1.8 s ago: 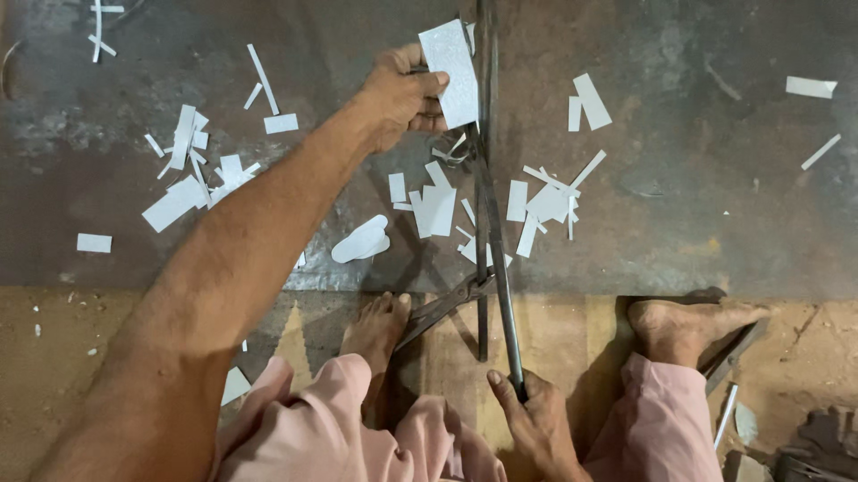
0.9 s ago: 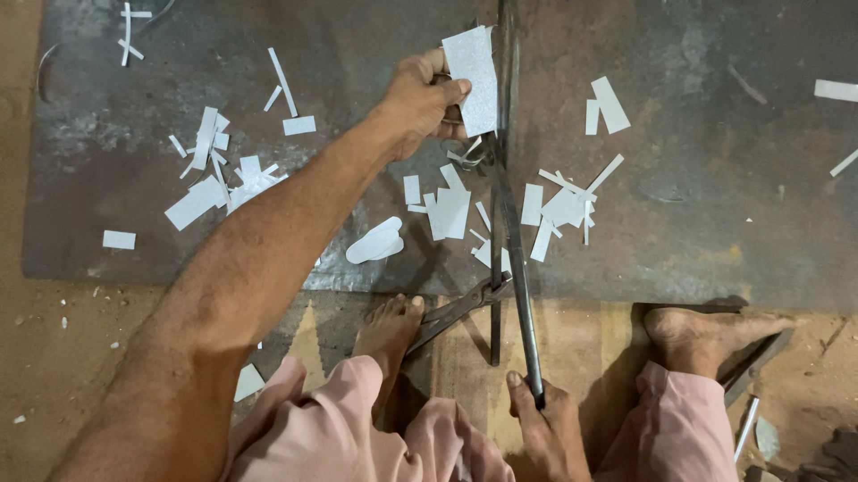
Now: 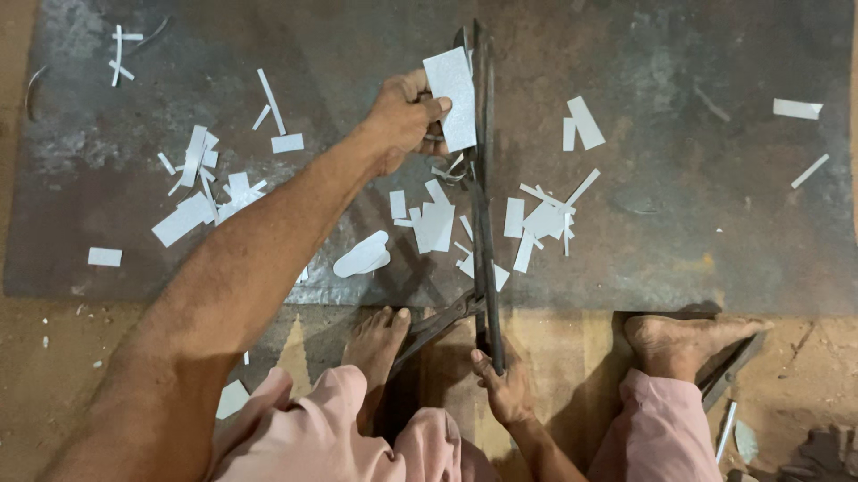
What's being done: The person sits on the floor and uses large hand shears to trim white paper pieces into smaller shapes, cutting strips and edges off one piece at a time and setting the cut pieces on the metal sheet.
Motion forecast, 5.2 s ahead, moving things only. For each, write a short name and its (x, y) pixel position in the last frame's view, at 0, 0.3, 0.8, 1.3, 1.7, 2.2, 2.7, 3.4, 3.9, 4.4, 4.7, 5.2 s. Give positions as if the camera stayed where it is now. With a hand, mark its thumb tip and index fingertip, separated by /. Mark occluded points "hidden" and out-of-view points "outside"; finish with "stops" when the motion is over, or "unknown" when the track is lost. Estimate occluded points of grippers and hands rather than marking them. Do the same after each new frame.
white paper piece: (452, 99) (453, 97) (458, 117) (460, 134) (460, 134) (457, 131) (461, 119) (459, 150) (459, 144) (449, 132) (446, 121) (446, 99)
left hand: (447, 101)/(457, 95) (450, 98)/(461, 94) (459, 113)/(463, 107) (465, 128)/(470, 126) (464, 126)/(470, 127) (465, 124)/(470, 125) (470, 124)/(465, 137) (470, 161)/(464, 173) (464, 158)/(455, 162) (452, 146)/(446, 138) (444, 136)/(431, 126) (438, 99)/(421, 75)
right hand: (474, 351)/(482, 341) (475, 344)/(482, 339) (485, 359)/(497, 351) (486, 365)/(498, 348) (479, 359)/(493, 341) (474, 349)/(486, 336) (478, 344)/(486, 335) (481, 367)/(496, 342) (479, 369)/(497, 336) (481, 366)/(497, 336) (481, 363)/(494, 335) (477, 359)/(490, 337)

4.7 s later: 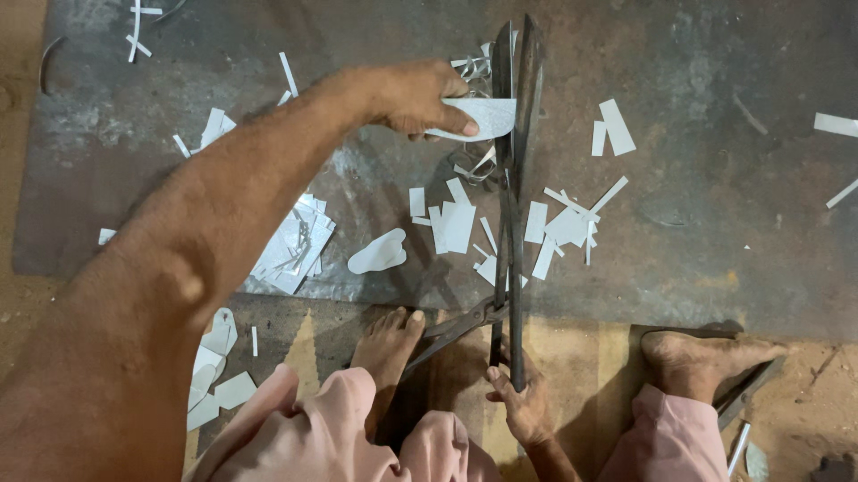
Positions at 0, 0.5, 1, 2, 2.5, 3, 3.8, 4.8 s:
white paper piece: (476, 118) (478, 94) (471, 84) (482, 101) (495, 93) (497, 92) (497, 137) (494, 131)
left hand: (474, 134)/(459, 122) (470, 94)/(453, 68) (470, 86)/(474, 91) (482, 101)/(487, 107) (500, 93)/(501, 90) (500, 90)/(502, 88) (495, 130)/(488, 147) (496, 120)/(499, 132)
right hand: (493, 368)/(506, 339) (488, 363)/(501, 341) (491, 359)/(504, 340) (498, 375)/(509, 351) (491, 371)/(509, 341) (485, 354)/(496, 349) (499, 386)/(508, 368) (483, 363)/(497, 348)

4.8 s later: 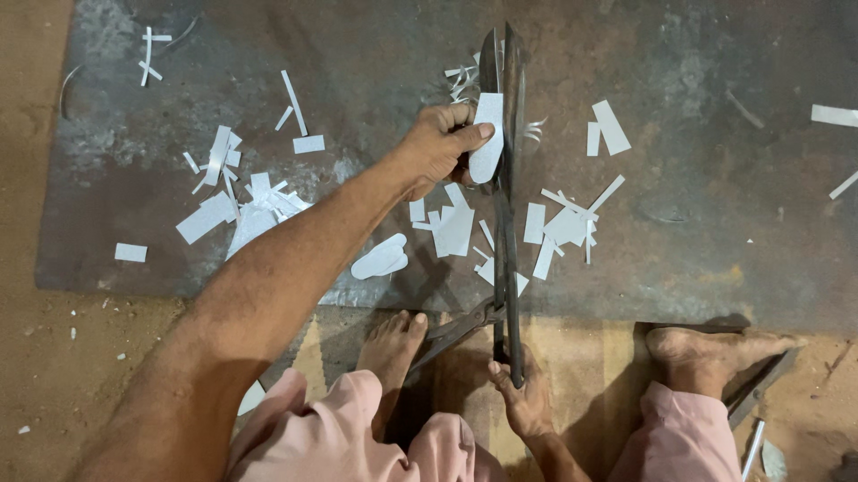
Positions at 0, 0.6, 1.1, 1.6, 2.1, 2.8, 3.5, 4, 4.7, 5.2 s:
white paper piece: (487, 137) (488, 124) (487, 155) (485, 151) (478, 145) (474, 119) (460, 137) (464, 124) (385, 257) (378, 251)
left hand: (488, 126)/(492, 137) (499, 125)/(481, 122) (497, 167)/(494, 161) (493, 162)/(486, 157) (493, 153)/(489, 117) (463, 130)/(452, 113) (464, 134)/(473, 141) (467, 125)/(471, 131) (387, 260)/(393, 246) (309, 210)/(283, 190)
right hand: (487, 365)/(502, 351) (490, 354)/(512, 338) (503, 382)/(515, 364) (498, 380)/(514, 351) (497, 382)/(510, 346) (496, 371)/(505, 347) (499, 393)/(506, 404) (509, 382)/(512, 416) (493, 344)/(496, 371) (493, 339)/(495, 367)

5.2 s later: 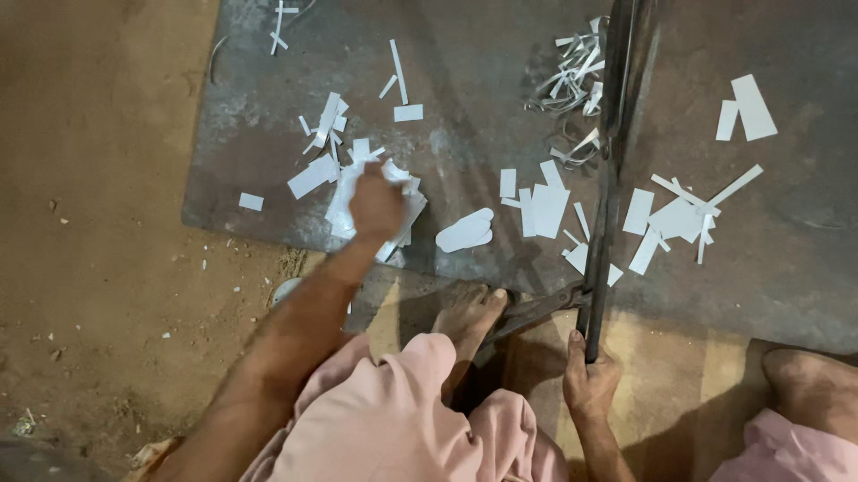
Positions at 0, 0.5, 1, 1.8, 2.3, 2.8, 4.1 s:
white paper piece: hidden (356, 182) (360, 195) (590, 264) (579, 254) (582, 277) (578, 267)
left hand: (403, 182)/(382, 161) (378, 195)/(345, 191) (374, 204)/(353, 199) (587, 249)/(604, 238) (570, 246)/(585, 225) (572, 270)/(588, 255) (573, 264)/(584, 246)
right hand: (575, 334)/(574, 363) (573, 332)/(572, 361) (571, 332)/(568, 358) (594, 290)/(591, 276) (559, 312)/(594, 266) (540, 331)/(645, 260) (579, 300)/(613, 258)

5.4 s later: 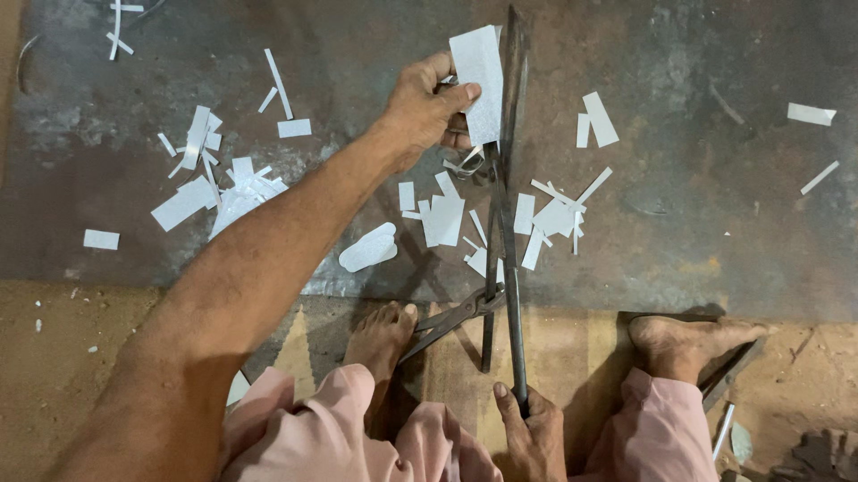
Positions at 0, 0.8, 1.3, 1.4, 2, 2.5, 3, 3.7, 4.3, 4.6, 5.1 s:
white paper piece: (479, 86) (474, 88) (475, 85) (475, 84) (479, 84) (479, 133) (481, 129) (478, 126) (482, 116) (479, 123) (479, 144)
left hand: (473, 86)/(480, 79) (470, 89)/(476, 83) (473, 86)/(479, 76) (473, 84)/(479, 72) (482, 69)/(485, 72) (479, 123)/(484, 126) (486, 116)/(467, 135) (486, 115)/(488, 116) (488, 113)/(485, 133) (487, 129)/(485, 143) (488, 153)/(480, 172)
right hand: (499, 386)/(508, 421) (492, 369)/(494, 366) (482, 353)/(489, 336) (480, 348)/(489, 335) (483, 343)/(495, 331) (493, 377)/(499, 365) (490, 364)/(505, 345) (479, 350)/(491, 335) (480, 345)/(492, 334) (485, 356)/(496, 346) (487, 368)/(503, 343)

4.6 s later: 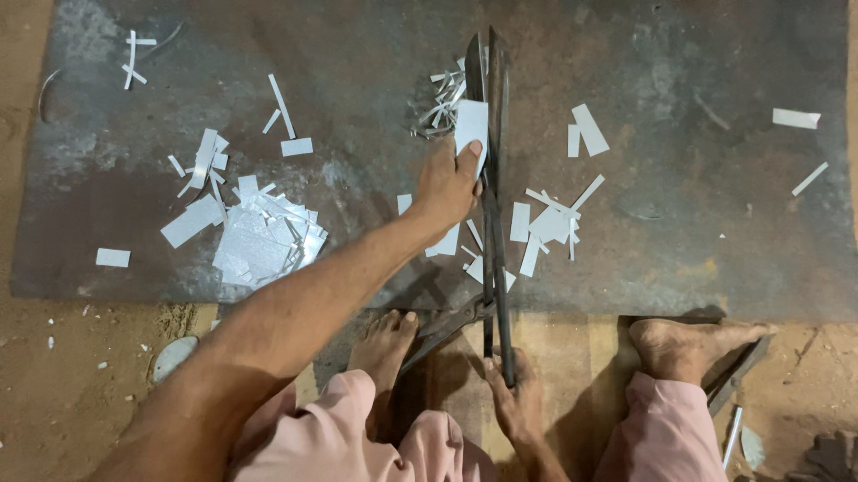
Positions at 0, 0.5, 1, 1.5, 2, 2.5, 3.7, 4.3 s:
white paper piece: (471, 138) (471, 158) (469, 152) (460, 141) (458, 122) (443, 104) (460, 111) (468, 103)
left hand: (478, 143)/(477, 157) (480, 166)/(474, 185) (470, 162)/(457, 174) (461, 151)/(449, 157) (453, 130)/(439, 115) (439, 106)/(424, 106) (462, 108)/(467, 112) (475, 101)/(477, 99)

